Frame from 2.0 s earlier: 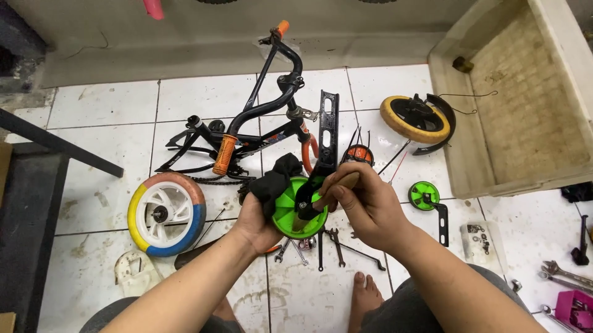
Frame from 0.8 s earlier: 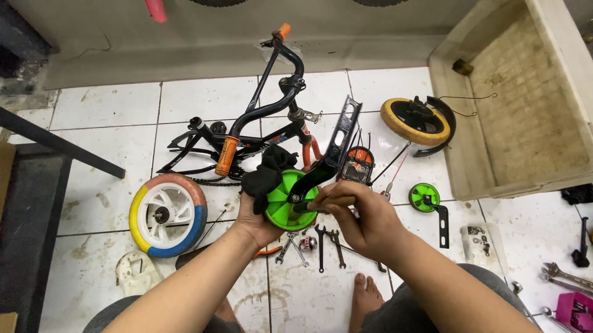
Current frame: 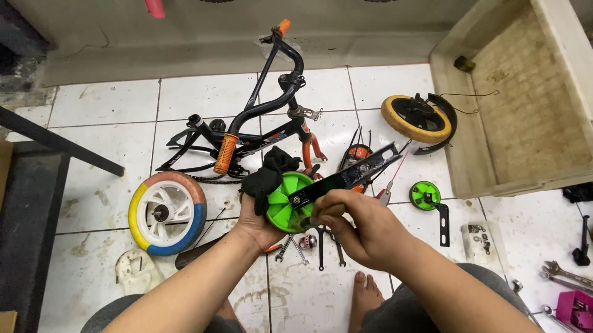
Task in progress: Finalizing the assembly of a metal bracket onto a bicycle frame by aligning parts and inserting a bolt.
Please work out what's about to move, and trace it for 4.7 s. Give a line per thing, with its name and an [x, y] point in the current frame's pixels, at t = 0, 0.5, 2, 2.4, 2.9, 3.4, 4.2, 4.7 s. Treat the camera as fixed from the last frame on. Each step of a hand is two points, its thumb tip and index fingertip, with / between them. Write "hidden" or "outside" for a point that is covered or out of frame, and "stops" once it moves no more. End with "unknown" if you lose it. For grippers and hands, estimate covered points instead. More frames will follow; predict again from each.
wooden-handled paintbrush: [324, 215] [324, 209] [320, 170] [313, 168] [316, 174] [318, 178] [329, 167] [323, 170]
right hand: [325, 214]/[324, 207] [327, 208]/[326, 201] [321, 173]/[319, 167] [317, 169]/[316, 162] [315, 174]/[314, 166] [324, 172]/[322, 166] [340, 164]/[342, 155] [331, 167]/[330, 162]

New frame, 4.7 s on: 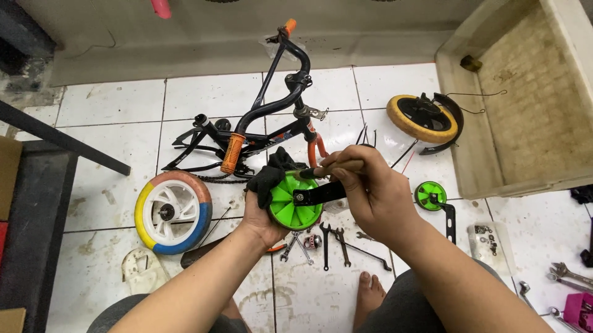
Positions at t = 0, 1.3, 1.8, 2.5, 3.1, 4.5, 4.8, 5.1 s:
wooden-handled paintbrush: [329, 170] [327, 168] [386, 123] [353, 179] [350, 181] hidden hidden hidden
right hand: [337, 167]/[336, 161] [325, 173]/[319, 162] [398, 113]/[399, 111] [355, 171]/[358, 170] [346, 184]/[347, 175] [326, 168]/[314, 141] [321, 177]/[305, 164] [312, 176]/[302, 159]

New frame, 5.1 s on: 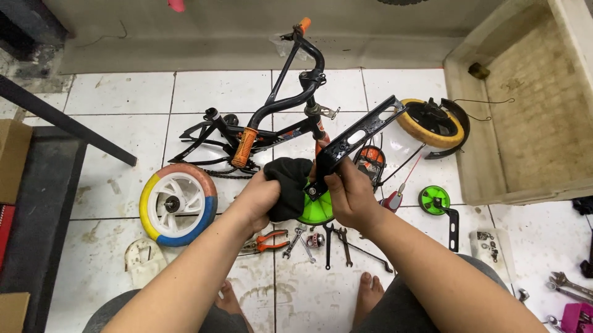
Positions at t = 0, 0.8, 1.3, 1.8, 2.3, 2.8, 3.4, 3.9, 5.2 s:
green training wheel with black metal bracket: [319, 187] [322, 181] [316, 181] [317, 182] [321, 178] [314, 189] [319, 189] [327, 192] [332, 178]
black cloth rag: [287, 186] [301, 187] [297, 184] [295, 192] [297, 180] [292, 187] [296, 195] [305, 211] [321, 205]
left hand: [302, 182]/[298, 170] [291, 200]/[301, 170] [287, 189]/[300, 173] [299, 198]/[301, 173] [294, 172]/[292, 153] [307, 182]/[305, 171] [298, 187]/[300, 174] [305, 196]/[300, 176] [303, 181]/[308, 177]
right hand: [327, 174]/[318, 157] [336, 166]/[323, 148] [333, 164]/[321, 158] [325, 172]/[319, 158] [338, 163]/[325, 142] [325, 183]/[321, 174] [331, 165]/[318, 151] [337, 173]/[317, 161] [337, 155]/[319, 144]

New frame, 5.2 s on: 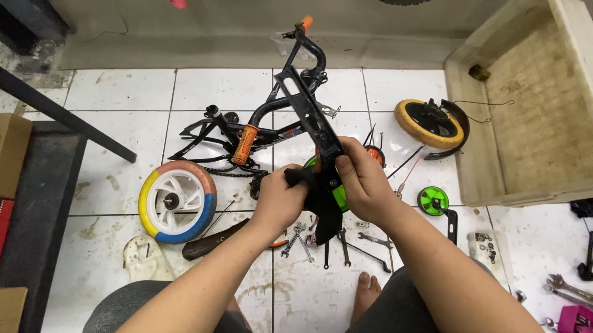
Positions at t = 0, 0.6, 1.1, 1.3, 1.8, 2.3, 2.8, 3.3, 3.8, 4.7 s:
green training wheel with black metal bracket: [333, 178] [333, 170] [317, 180] [318, 185] [320, 186] [325, 183] [343, 166] [330, 184] [324, 190] [331, 165]
black cloth rag: [322, 205] [315, 195] [306, 207] [308, 213] [317, 218] [311, 214] [257, 184] [303, 195] [305, 216] [309, 189]
left hand: [303, 181]/[309, 177] [307, 182]/[298, 165] [291, 179]/[289, 176] [300, 192]/[300, 167] [297, 195]/[308, 169] [293, 187]/[308, 166] [252, 147]/[259, 146] [300, 196]/[305, 183] [312, 188]/[316, 179] [308, 179]/[310, 162]
right hand: [339, 156]/[321, 144] [355, 147]/[338, 134] [330, 166]/[315, 154] [331, 167]/[317, 155] [332, 167]/[318, 156] [340, 155]/[323, 147] [369, 136]/[355, 129] [345, 160]/[328, 149] [335, 171]/[319, 160] [360, 140]/[349, 129]

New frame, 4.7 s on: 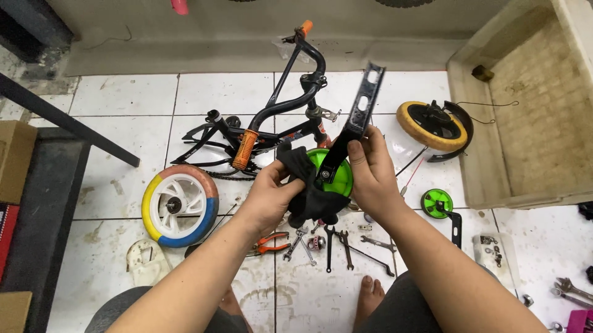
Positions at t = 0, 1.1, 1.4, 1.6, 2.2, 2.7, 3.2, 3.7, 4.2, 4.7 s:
green training wheel with black metal bracket: [330, 166] [315, 177] [315, 182] [312, 182] [321, 167] [323, 178] [303, 172] [301, 171] [305, 172] [313, 199]
black cloth rag: [309, 191] [299, 197] [302, 199] [306, 209] [305, 201] [309, 199] [296, 199] [291, 197] [292, 196] [296, 212]
left hand: [307, 181]/[309, 164] [285, 178]/[286, 161] [289, 185]/[291, 164] [293, 186]/[293, 162] [303, 172]/[297, 167] [306, 186]/[308, 163] [291, 169]/[290, 160] [287, 171]/[286, 162] [288, 171]/[286, 163] [294, 184]/[293, 173]
right hand: [359, 142]/[347, 131] [321, 171]/[311, 172] [319, 172]/[311, 173] [313, 173]/[306, 173] [316, 168]/[308, 171] [326, 158]/[314, 160] [344, 177]/[327, 179] [324, 221]/[323, 211] [323, 230]/[324, 226] [374, 277]/[376, 277]

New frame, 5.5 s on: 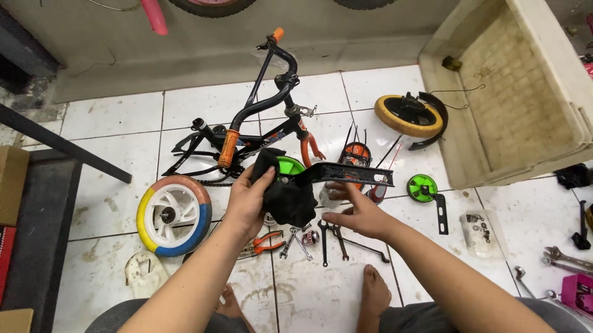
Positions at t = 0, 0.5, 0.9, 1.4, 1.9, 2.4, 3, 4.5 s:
green training wheel with black metal bracket: [296, 176] [307, 156] [293, 144] [309, 156] [319, 168] [327, 158] [324, 157] [323, 147]
black cloth rag: [285, 197] [306, 188] [285, 167] [270, 158] [298, 175] [308, 168] [308, 180] [309, 175]
left hand: [274, 169]/[273, 163] [287, 155]/[279, 143] [268, 143]/[276, 128] [254, 124]/[267, 137] [312, 164]/[306, 153] [312, 172]/[316, 148] [304, 176]/[306, 145] [307, 161]/[313, 147]
right hand: [323, 221]/[330, 182] [311, 142]/[300, 140] [291, 133]/[286, 131] [308, 140]/[302, 141] [316, 153]/[309, 151] [320, 137]/[316, 139] [315, 142]/[312, 142] [328, 128]/[322, 130]

